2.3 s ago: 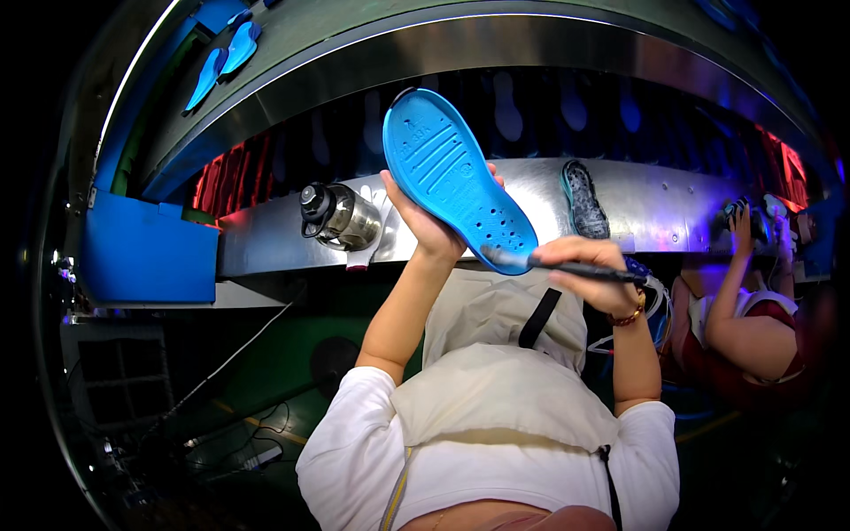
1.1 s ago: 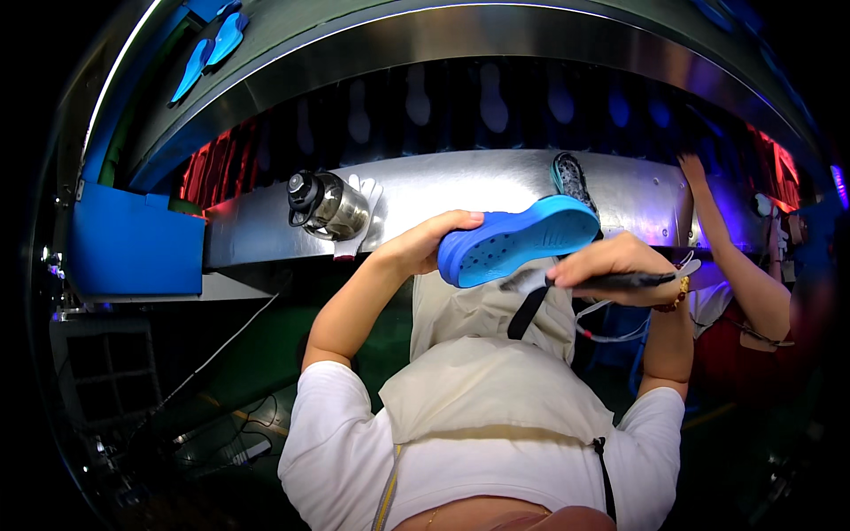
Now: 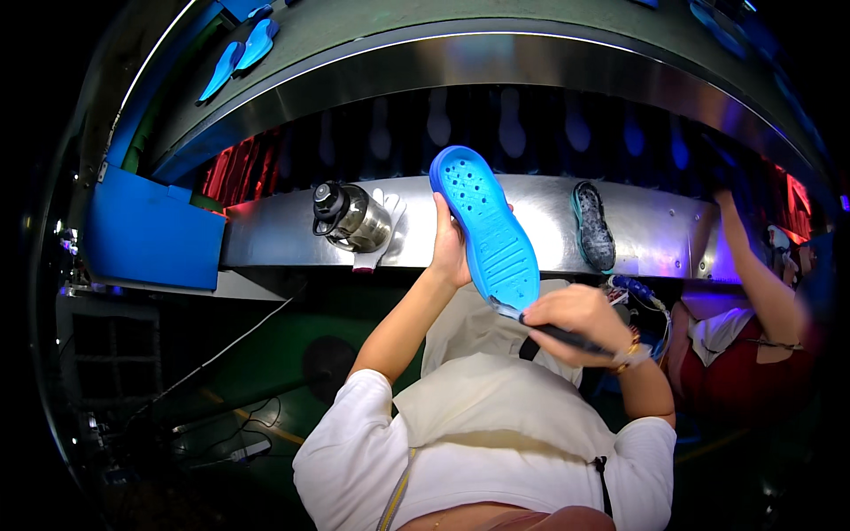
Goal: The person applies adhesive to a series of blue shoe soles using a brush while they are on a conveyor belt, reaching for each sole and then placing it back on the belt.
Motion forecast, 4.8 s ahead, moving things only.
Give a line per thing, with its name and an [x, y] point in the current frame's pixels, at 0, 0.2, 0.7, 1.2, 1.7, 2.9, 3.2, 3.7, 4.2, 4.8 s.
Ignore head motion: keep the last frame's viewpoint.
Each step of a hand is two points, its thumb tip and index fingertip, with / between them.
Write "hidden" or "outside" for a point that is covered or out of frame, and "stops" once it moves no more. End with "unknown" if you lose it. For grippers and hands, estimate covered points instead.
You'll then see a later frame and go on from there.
black-handled glue brush: [558, 332] [556, 283] [569, 282] [565, 284] [571, 305] [597, 226] [544, 249] [610, 262] [621, 266] [627, 269]
blue shoe sole: [487, 231] [497, 227] [487, 203] [523, 169] [560, 248] [532, 230] [517, 225] [342, 13] [279, 28] [279, 28]
left hand: [434, 196]/[500, 192] [436, 190]/[508, 185] [427, 167]/[495, 164] [465, 194]/[512, 182] [517, 217]/[542, 231] [497, 223]/[522, 227] [494, 216]/[517, 218] [286, 64]/[335, 22] [469, 10]/[429, 1] outside
right hand: [543, 323]/[537, 313] [545, 294]/[540, 275] [570, 292]/[564, 275] [556, 286]/[546, 270] [565, 311]/[552, 299] [589, 218]/[589, 207] [531, 257]/[544, 232] [636, 253]/[609, 251] [643, 262]/[619, 257] [649, 271]/[630, 263]

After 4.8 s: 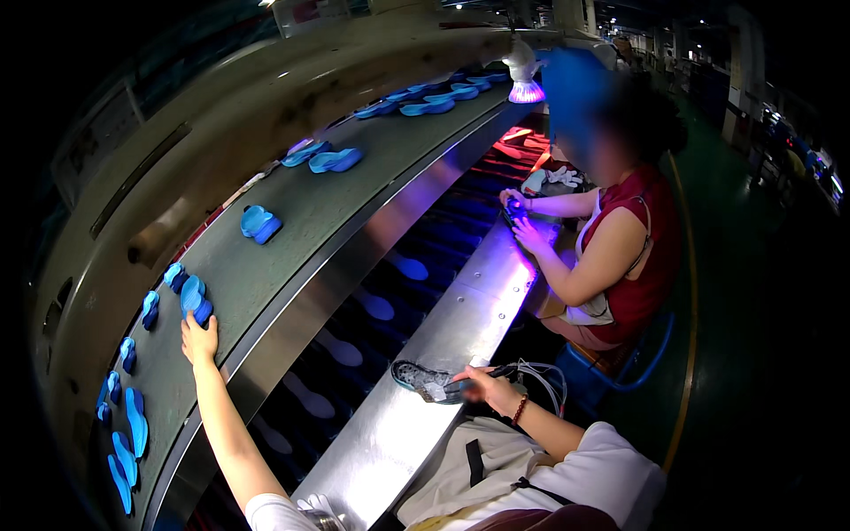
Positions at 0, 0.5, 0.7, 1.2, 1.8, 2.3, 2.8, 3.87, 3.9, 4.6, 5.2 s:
black-handled glue brush: [458, 385] [469, 378] [460, 374] [417, 409] [374, 440] [384, 435] [396, 434] [415, 446] [419, 450] [444, 435] [441, 436]
blue shoe sole: [195, 299] [223, 357] [242, 382] [390, 456] [386, 454] [382, 463] [354, 464] [339, 424] [342, 426] [396, 462] [358, 471]
left hand: [211, 317]/[188, 312] [198, 396]/[193, 386] [259, 448]/[257, 423] [348, 473]/[392, 437] [351, 464]/[378, 430] [339, 470]/[377, 433] [318, 478]/[355, 433] [335, 463]/[349, 430] [336, 462]/[351, 431] [366, 463]/[393, 455] [313, 481]/[336, 464]
right hand: [469, 367]/[456, 379] [458, 379]/[448, 377] [454, 374]/[444, 371] [418, 413]/[405, 406] [370, 445]/[362, 437] [382, 450]/[370, 444] [402, 452]/[387, 446] [417, 451]/[402, 449] [422, 457]/[406, 454] [448, 449]/[431, 455] [442, 445]/[424, 444]

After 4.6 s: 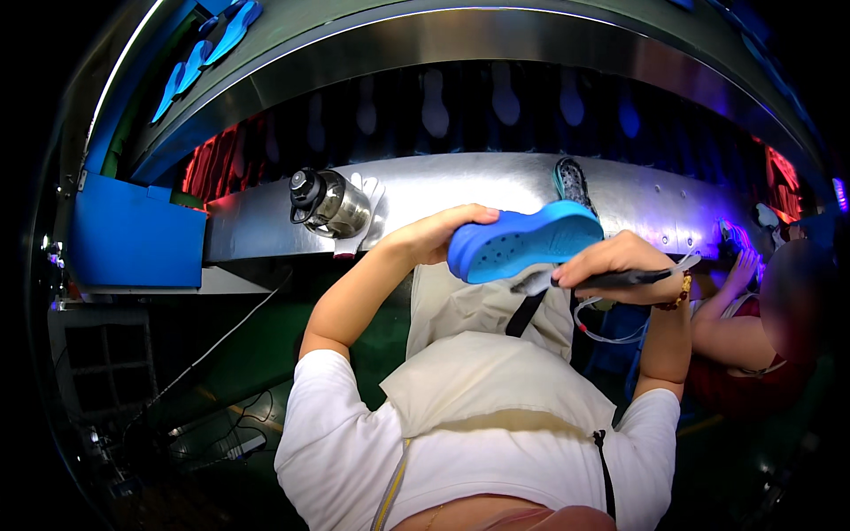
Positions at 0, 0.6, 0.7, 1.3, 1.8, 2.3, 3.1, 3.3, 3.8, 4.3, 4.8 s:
black-handled glue brush: [598, 279] [591, 274] [584, 251] [552, 242] [558, 260] [552, 251] [572, 280] [588, 258] [622, 186] [617, 181] hidden
blue shoe sole: [526, 243] [484, 210] [472, 198] [484, 204] [464, 183] [504, 142] [530, 240] [520, 233] [522, 205] [308, 16] [253, 26]
left hand: [497, 212]/[514, 228] [417, 173]/[459, 180] [423, 165]/[482, 168] [420, 165]/[493, 157] [397, 143]/[475, 136] [447, 164]/[499, 154] [505, 208]/[512, 225] [493, 207]/[505, 221] [477, 188]/[510, 192] [249, 65]/[294, 26] outside
right hand: [581, 290]/[568, 278] [578, 280]/[572, 262] [571, 258]/[565, 240] [533, 260]/[530, 244] [550, 272]/[543, 256] [548, 254]/[542, 237] [568, 288]/[556, 277] [578, 275]/[568, 261] [600, 187]/[593, 177] [614, 170]/[608, 157] [572, 78]/[593, 35]

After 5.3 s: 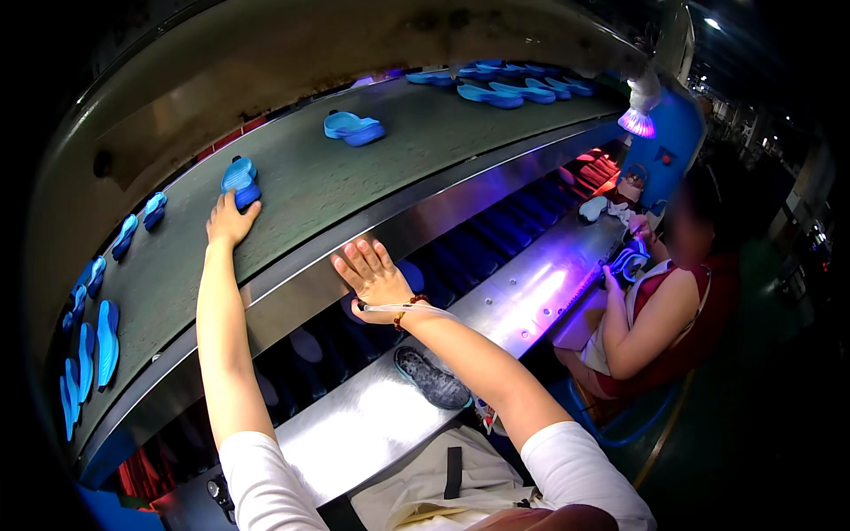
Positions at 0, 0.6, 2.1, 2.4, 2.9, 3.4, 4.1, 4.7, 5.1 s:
black-handled glue brush: hidden hidden [381, 434] [392, 453] [417, 460] [401, 456] [441, 475] [446, 452] [410, 444]
blue shoe sole: [240, 182] [222, 320] [363, 475] [355, 474] [303, 468] [310, 429] [392, 471] [365, 474] [369, 464]
left hand: [256, 204]/[230, 189] [177, 346]/[187, 337] [311, 460]/[362, 433] [302, 461]/[358, 433] [264, 473]/[312, 427] [290, 467]/[331, 422] [357, 467]/[383, 454] [320, 471]/[351, 459] [313, 445]/[364, 417]
right hand: [357, 294]/[337, 257] [368, 307]/[348, 257] [375, 458]/[362, 451] [389, 469]/[373, 463] [415, 476]/[397, 470] [406, 466]/[390, 458] [443, 486]/[421, 488] [444, 467]/[426, 464] [402, 456]/[392, 450]

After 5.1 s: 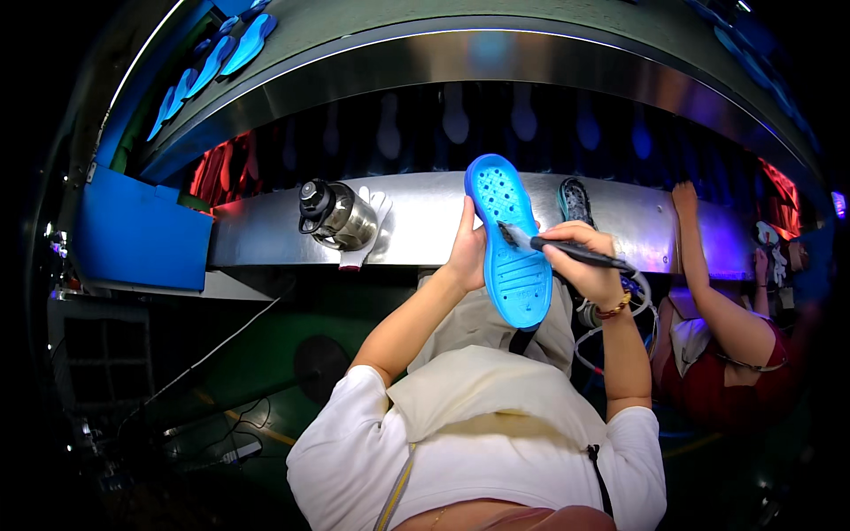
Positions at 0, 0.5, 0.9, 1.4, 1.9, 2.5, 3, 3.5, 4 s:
black-handled glue brush: [564, 248] [548, 309] [563, 278] [556, 263] [562, 284] [587, 275] [606, 205] [607, 250] [613, 265]
blue shoe sole: [509, 242] [484, 221] [472, 198] [517, 169] [549, 220] [525, 251] [519, 227] [352, 35] [275, 27]
left hand: [460, 195]/[524, 202] [429, 185]/[501, 183] [415, 161]/[490, 160] [461, 186]/[512, 181] [495, 197]/[526, 211] [500, 226]/[510, 241] [479, 212]/[511, 218] [293, 78]/[340, 45] [555, 13]/outside
right hand: [548, 255]/[544, 241] [531, 310]/[522, 295] [557, 294]/[547, 277] [546, 275]/[534, 257] [548, 297]/[535, 282] [578, 283]/[564, 269] [594, 205]/[589, 196] [613, 246]/[603, 238] [616, 258]/[607, 251]

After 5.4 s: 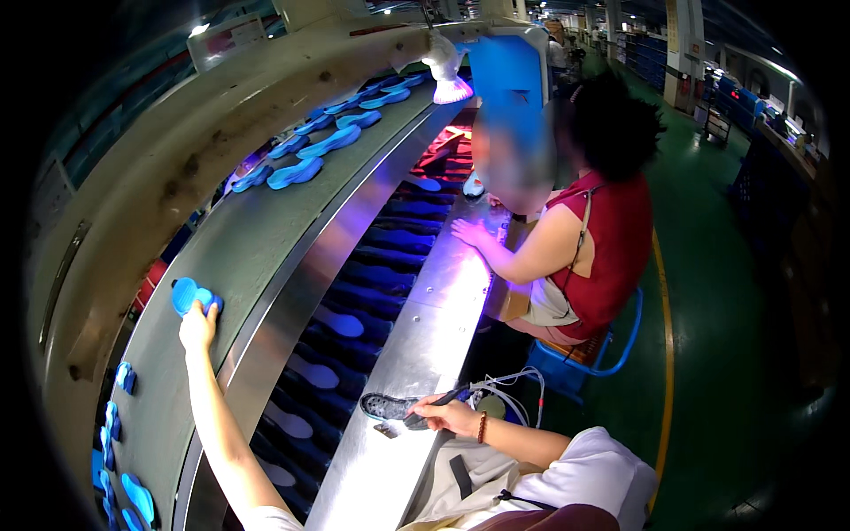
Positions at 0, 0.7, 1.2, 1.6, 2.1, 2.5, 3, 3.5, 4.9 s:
black-handled glue brush: [425, 410] [433, 392] [394, 445] [353, 458] [366, 479] [389, 493] [395, 487] [398, 491] [417, 471]
blue shoe sole: [194, 299] [235, 417] [369, 492] [379, 496] [375, 509] [344, 512] [306, 520] [322, 476] [350, 510]
left hand: [213, 305]/[200, 306] [260, 479]/[262, 451] [331, 512]/[363, 474] [344, 510]/[370, 472] [334, 522]/[361, 484] outside/[332, 486] outside/[294, 498] [327, 517]/[330, 481] [305, 528]/[329, 502]
right hand: [418, 409]/[409, 413] [425, 398]/[415, 391] [393, 448]/[379, 447] [349, 473]/[343, 468] [370, 496]/[360, 491] [394, 508]/[377, 509] [403, 501]/[383, 501] [403, 500]/[388, 500] [419, 483]/[401, 485]

